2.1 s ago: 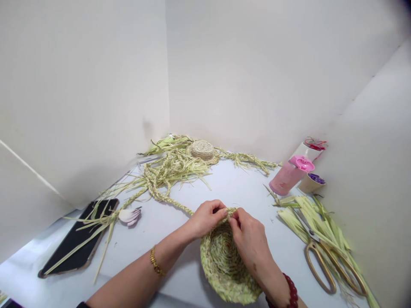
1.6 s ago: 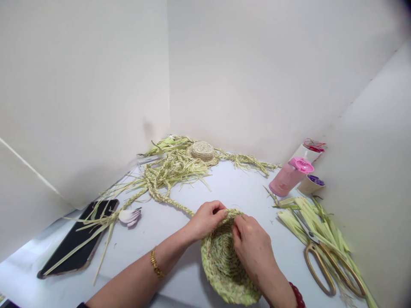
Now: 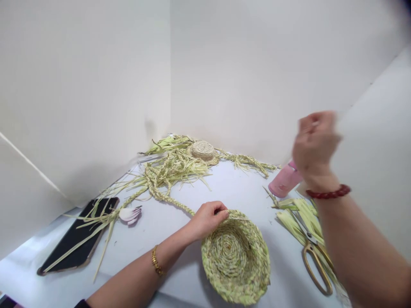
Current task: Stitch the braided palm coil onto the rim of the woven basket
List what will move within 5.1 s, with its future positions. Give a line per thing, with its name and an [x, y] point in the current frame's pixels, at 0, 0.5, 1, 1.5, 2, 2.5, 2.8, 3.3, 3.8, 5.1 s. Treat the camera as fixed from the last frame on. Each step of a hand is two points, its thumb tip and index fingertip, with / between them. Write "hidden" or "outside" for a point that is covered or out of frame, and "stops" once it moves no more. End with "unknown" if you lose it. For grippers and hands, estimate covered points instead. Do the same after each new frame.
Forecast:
woven palm basket: [235, 257] [235, 258] [235, 258] [235, 259] [236, 259] [235, 259] [235, 265] [233, 263] [226, 251] [219, 255]
needle with white thread: [229, 211] [230, 212] [231, 212] [231, 211] [235, 198] hidden hidden hidden hidden hidden
right hand: [306, 124]/[301, 124] [233, 210]/[232, 212] [280, 156]/[279, 159] [235, 205]/[229, 204] [237, 196]/[238, 201] [240, 216]/[245, 219] [244, 223]/[254, 232] [250, 224]/[254, 237] [260, 217]/[251, 216] [232, 218]/[228, 222]

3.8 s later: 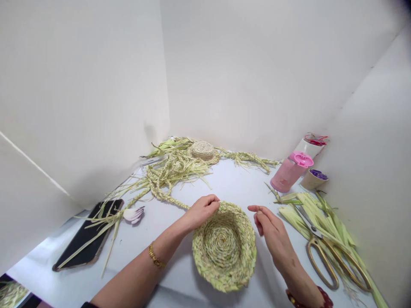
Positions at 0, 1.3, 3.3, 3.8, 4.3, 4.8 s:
woven palm basket: [224, 246] [217, 251] [224, 251] [225, 252] [225, 254] [226, 255]
needle with white thread: hidden hidden [284, 168] [226, 210] [272, 161] hidden
left hand: [218, 206]/[219, 210] [217, 208]/[219, 214] [218, 212]/[219, 217] [219, 212]/[222, 216] [219, 214]/[221, 219] [221, 212]/[224, 215]
right hand: [257, 212]/[249, 211] [230, 215]/[227, 219] [316, 104]/[315, 103] [228, 198]/[233, 203] [291, 129]/[294, 133] [228, 216]/[235, 218]

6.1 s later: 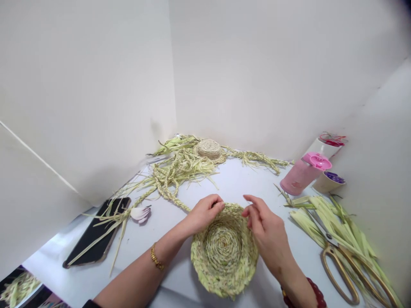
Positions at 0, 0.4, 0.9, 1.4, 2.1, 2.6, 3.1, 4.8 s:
right hand: [253, 208]/[246, 202] [236, 217]/[234, 224] [238, 221]/[234, 226] [238, 220]/[234, 226] [235, 214]/[231, 220] [238, 218]/[234, 226] [236, 216]/[232, 224] [330, 93]/[328, 94]

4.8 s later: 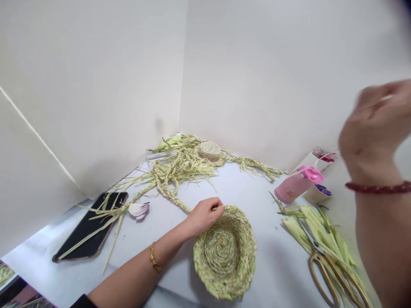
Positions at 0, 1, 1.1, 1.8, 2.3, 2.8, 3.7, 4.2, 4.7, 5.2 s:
woven palm basket: [225, 252] [226, 256] [225, 255] [226, 260] [226, 259] [226, 257] [227, 262] [226, 260] [235, 265] [235, 265]
braided palm strand: [175, 199] [180, 200] [179, 200] [181, 199] [182, 199] [185, 197] [184, 198] [185, 207] [203, 213] [203, 213]
needle with white thread: [315, 164] [266, 175] [262, 178] [232, 206] [236, 207] [241, 209] [246, 185] [253, 193] [317, 195] [310, 206]
left hand: [221, 209]/[220, 215] [224, 211]/[223, 218] [224, 211]/[222, 218] [224, 215]/[225, 221] [224, 215]/[231, 220] [226, 215]/[229, 221] [225, 218]/[229, 225] [236, 208]/[235, 211] [246, 203]/[244, 207] [300, 186]/[293, 199]
right hand: [336, 115]/[332, 116] [276, 177]/[275, 181] [272, 180]/[272, 183] [236, 201]/[235, 202] [250, 197]/[245, 190] [241, 204]/[242, 212] [245, 177]/[249, 182] [259, 182]/[257, 190] [340, 192]/[334, 200] [308, 207]/[306, 214]

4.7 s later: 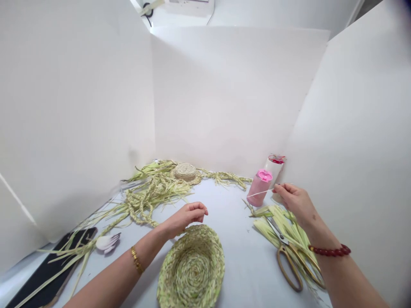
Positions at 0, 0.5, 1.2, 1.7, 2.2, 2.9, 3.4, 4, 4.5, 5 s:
woven palm basket: [191, 270] [191, 270] [191, 270] [191, 270] [191, 270] [191, 270] [196, 273] [196, 271] [193, 275] [196, 251]
braided palm strand: [146, 222] [146, 222] [146, 222] [146, 222] [146, 222] [146, 222] [146, 222] [158, 218] [154, 220] [159, 223]
needle with white thread: [258, 193] [253, 203] [256, 205] [271, 204] [264, 202] [254, 200] hidden hidden hidden hidden
left hand: [206, 212]/[207, 217] [234, 188]/[234, 199] [181, 192]/[177, 195] [173, 203]/[172, 202] [194, 196]/[194, 198] [220, 196]/[221, 203] [189, 233]/[185, 237] [203, 231]/[202, 233] [198, 235]/[190, 241] [198, 222]/[198, 219]
right hand: [274, 187]/[275, 195] [258, 205]/[259, 212] [301, 203]/[299, 203] [363, 198]/[359, 196] unknown

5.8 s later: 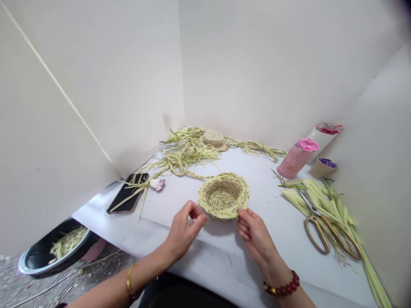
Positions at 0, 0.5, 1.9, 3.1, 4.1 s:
woven palm basket: [223, 196] [225, 199] [223, 205] stops
left hand: [208, 215]/[207, 218] [213, 211]/[215, 212] [210, 185]/[208, 189] [229, 150]/[227, 156] [233, 178]/[226, 182]
right hand: [239, 209]/[246, 218] [242, 209]/[248, 220] [244, 186]/[248, 196] [238, 182]/[241, 190] [238, 181]/[240, 190]

